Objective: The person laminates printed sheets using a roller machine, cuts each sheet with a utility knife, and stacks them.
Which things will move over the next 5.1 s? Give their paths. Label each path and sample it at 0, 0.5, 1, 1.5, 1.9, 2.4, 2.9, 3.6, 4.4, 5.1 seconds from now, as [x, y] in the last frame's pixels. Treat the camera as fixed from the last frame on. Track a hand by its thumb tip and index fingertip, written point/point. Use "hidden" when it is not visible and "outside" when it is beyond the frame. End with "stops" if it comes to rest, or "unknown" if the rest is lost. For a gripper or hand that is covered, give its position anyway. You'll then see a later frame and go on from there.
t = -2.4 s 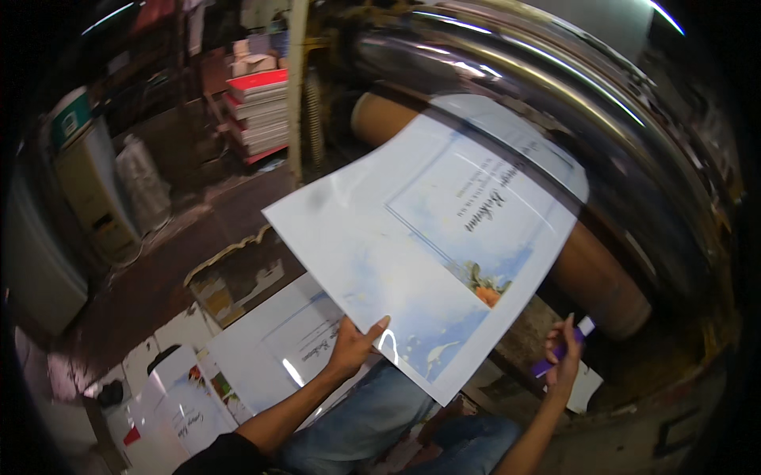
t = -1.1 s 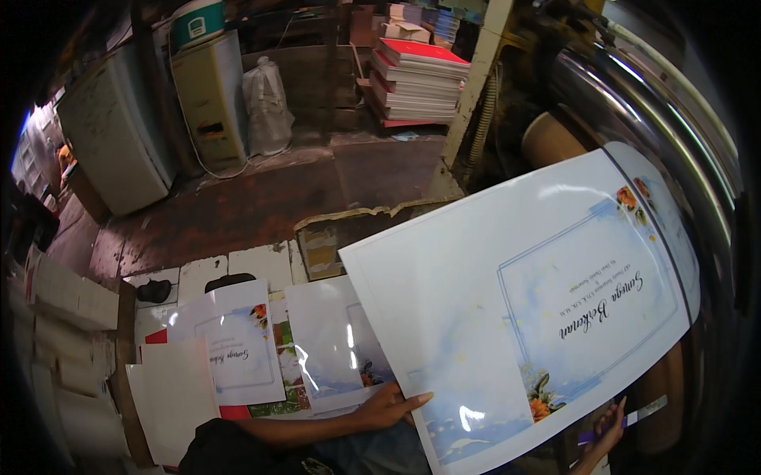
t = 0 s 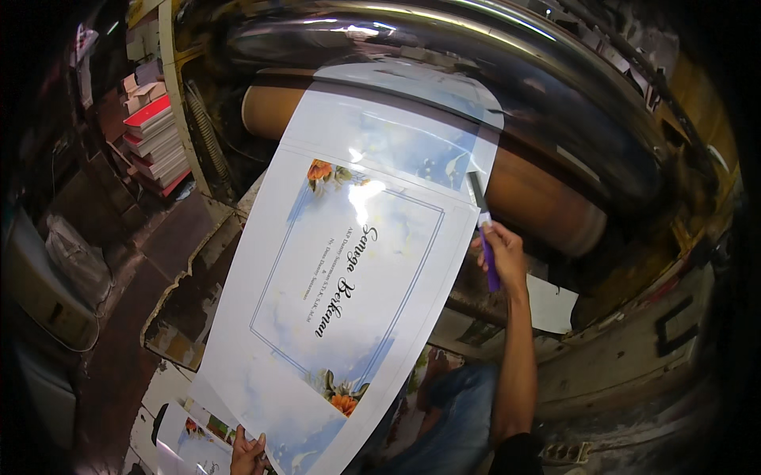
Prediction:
purple-handled utility knife: [485, 226] [492, 218] [490, 232] [488, 248] [492, 287] [495, 346] [521, 251] [499, 229] [498, 223] [448, 248]
blue floral printed sheet: [327, 303] [308, 328] [260, 363] [276, 356] [276, 353] [253, 383] [253, 383] [253, 383] [253, 383] hidden
blue floral printed sheet: [392, 128] [381, 155] [402, 159] [405, 173] [394, 189] [396, 232] [376, 237] [444, 182] [380, 330] [345, 352]
blue floral printed sheet: hidden hidden hidden hidden hidden hidden hidden hidden [399, 126] [398, 156]
left hand: [260, 439]/[245, 419] [230, 443]/[218, 424] [200, 443]/[191, 433] [243, 432]/[236, 429] [249, 418]/[231, 417] [341, 316]/[335, 297] [312, 345]/[296, 325] [285, 379]/[275, 360] [261, 433]/[254, 411] [250, 452]/[248, 438]
right hand: [483, 227]/[473, 227] [463, 215]/[464, 223] [471, 233]/[474, 247] [474, 263]/[482, 276] [465, 308]/[475, 311] [491, 361]/[488, 357] [527, 239]/[506, 249] [510, 221]/[488, 229] [505, 215]/[492, 216] [472, 245]/[463, 224]

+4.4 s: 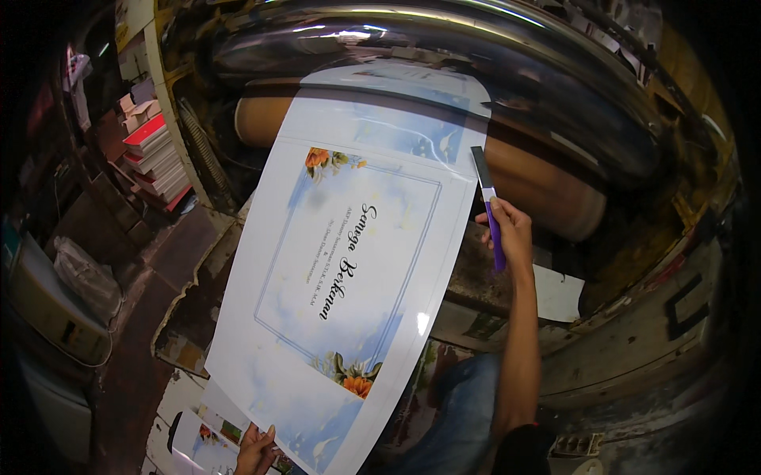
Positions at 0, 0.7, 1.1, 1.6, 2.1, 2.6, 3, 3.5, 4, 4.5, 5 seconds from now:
purple-handled utility knife: [491, 208] [443, 237] [432, 238] [456, 272] [446, 287] [435, 321] [448, 336] [544, 217] [519, 203] [501, 193] [490, 155]
blue floral printed sheet: [333, 291] [334, 336] [278, 360] [261, 385] [262, 374] [255, 364] stops
blue floral printed sheet: [386, 122] [387, 153] [376, 159] [365, 174] [348, 187] [365, 197] [351, 202] [346, 203] [368, 72] [401, 92] [384, 141]
left hand: [272, 434]/[266, 413] [264, 455]/[262, 441] [216, 457]/[208, 444] [237, 452]/[233, 448] [246, 437]/[237, 442] [277, 406]/[267, 405] [352, 295]/[351, 288] [360, 315]/[349, 309] [329, 346]/[316, 340] [307, 370]/[292, 363] [293, 396]/[284, 382]
right hand: [497, 199]/[485, 202] [468, 232]/[456, 212] [462, 247]/[447, 228] [481, 278]/[456, 255] [464, 292]/[441, 277] [460, 314]/[440, 307] [458, 329]/[439, 323] [546, 208]/[532, 206] [521, 198]/[510, 199] [503, 183]/[494, 191] [493, 146]/[486, 154]

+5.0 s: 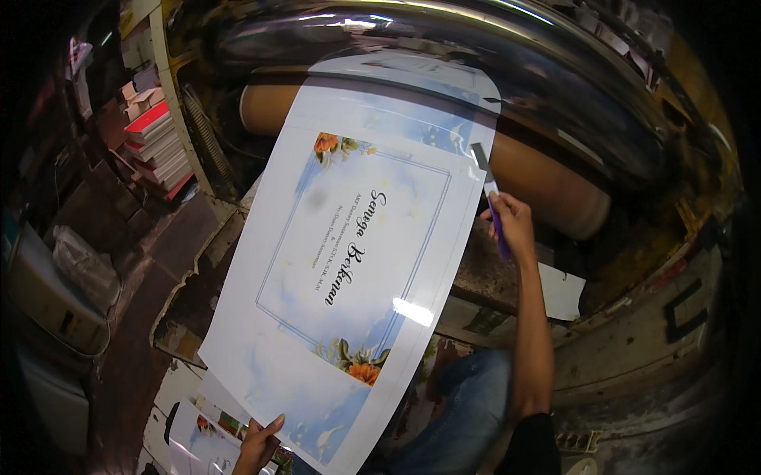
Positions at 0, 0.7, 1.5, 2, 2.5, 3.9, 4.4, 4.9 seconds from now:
purple-handled utility knife: [492, 202] [446, 225] [424, 339] [429, 375] [417, 394] [497, 255] [498, 227] [507, 169]
blue floral printed sheet: [339, 273] [305, 342] [257, 408] [273, 389] [242, 409] stops
blue floral printed sheet: [392, 113] [376, 159] [275, 348] [277, 382] [265, 411] [343, 252] [348, 245] [351, 249]
left hand: [278, 421]/[271, 405] [249, 446]/[250, 434] [235, 453]/[231, 450] [249, 429]/[241, 429] [285, 398]/[278, 389] [290, 379]/[280, 370] [283, 389]/[273, 376] [275, 404]/[270, 388]
right hand: [496, 193]/[488, 198] [477, 237]/[459, 212] [423, 338]/[419, 325] [410, 371]/[404, 357] [400, 404]/[397, 390] [492, 253]/[489, 252] [500, 222]/[490, 224] [509, 163]/[500, 172]

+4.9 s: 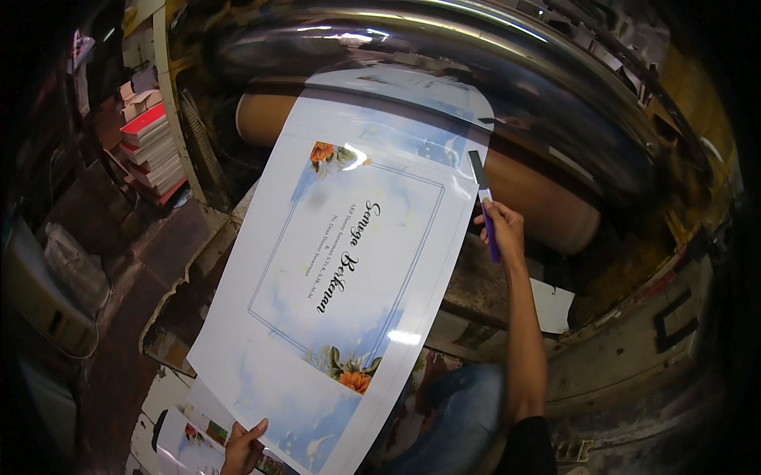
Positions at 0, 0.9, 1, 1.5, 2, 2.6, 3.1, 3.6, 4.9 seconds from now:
purple-handled utility knife: [486, 205] [426, 295] [431, 329] [434, 372] [407, 398] [389, 425] [471, 349] [484, 325] [470, 246]
blue floral printed sheet: [331, 285] [258, 381] [254, 397] [255, 403] [252, 390] [219, 447] stops
blue floral printed sheet: [392, 122] [309, 248] [309, 300] [290, 363] [283, 363] [289, 386] [301, 354] [317, 318] [316, 318]
left hand: [262, 424]/[257, 408] [194, 463]/[192, 454] [200, 467]/[197, 460] [230, 458]/[226, 455] [242, 441]/[228, 445] [292, 415]/[293, 395] [294, 407]/[291, 387] [279, 414]/[276, 401] [265, 451]/[263, 435]
right hand: [488, 200]/[479, 207] [439, 302]/[418, 279] [431, 325]/[419, 308] [427, 379]/[417, 364] [401, 400]/[393, 387] [384, 437]/[377, 424] [475, 357]/[460, 342] [496, 317]/[479, 312] [475, 237]/[467, 242]

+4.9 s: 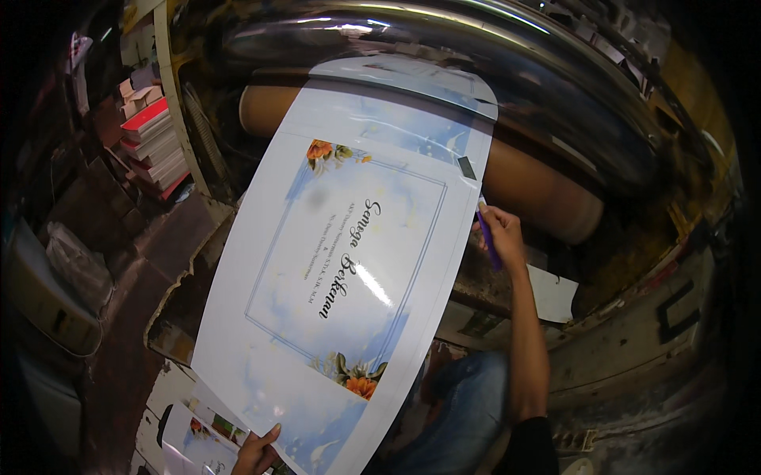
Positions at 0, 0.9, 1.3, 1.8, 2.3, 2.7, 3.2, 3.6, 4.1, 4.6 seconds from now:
purple-handled utility knife: [482, 214] [397, 399] [414, 372] [402, 370] [389, 389] [368, 419] [370, 425] [433, 321] [517, 316] [484, 295]
blue floral printed sheet: [331, 291] [246, 442] [259, 406] [263, 397] [265, 384] [258, 387] [235, 447] stops
blue floral printed sheet: [390, 119] [344, 196] [336, 200] [362, 226] [350, 251] [329, 276] [316, 291] [317, 302] [343, 312] [298, 348]
left hand: [277, 428]/[275, 413] outside outside [227, 451]/[224, 451] [241, 435]/[235, 436] [248, 433]/[239, 430] [293, 398]/[301, 377] [312, 398]/[309, 389] [333, 417]/[331, 407] [280, 432]/[278, 420]
right hand: [486, 204]/[479, 211] [454, 405]/[412, 391] [431, 384]/[401, 367] [407, 374]/[393, 362] [382, 397]/[381, 388] [367, 425]/[364, 414] [381, 432]/[372, 419] [436, 334]/[429, 328] [522, 305]/[516, 299] [489, 278]/[483, 275]

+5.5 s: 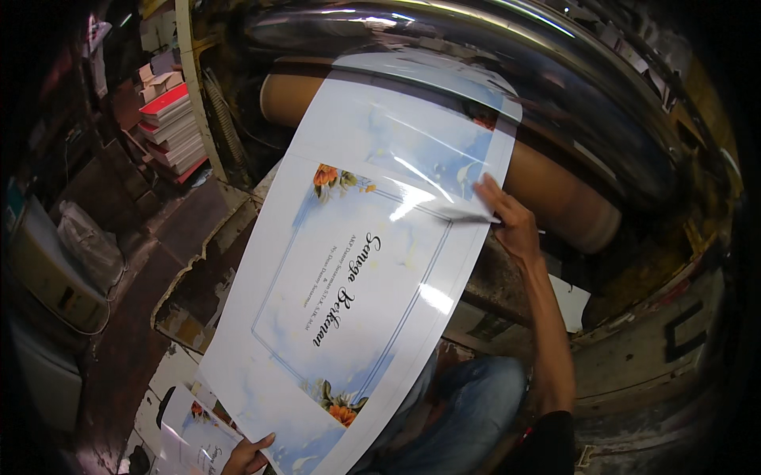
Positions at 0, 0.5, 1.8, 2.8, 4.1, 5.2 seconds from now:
purple-handled utility knife: [470, 215] [475, 246] [482, 299] [531, 212] [543, 205] [498, 205]
blue floral printed sheet: [333, 309] [276, 376] [288, 344] [288, 344] [288, 344] hidden
blue floral printed sheet: [410, 137] [396, 168] [392, 202] [389, 188] [379, 254] [317, 330]
blue floral printed sheet: hidden hidden hidden hidden [447, 100] [420, 136]
left hand: [272, 437]/[272, 421] [222, 438]/[216, 424] [284, 389]/[267, 383] [345, 304]/[333, 299] [310, 404]/[301, 386] [238, 439]/[235, 424]
right hand: [496, 220]/[481, 191] [462, 253]/[461, 235] [464, 326]/[463, 327] [543, 192]/[522, 207] [549, 187]/[539, 191] [507, 216]/[489, 196]

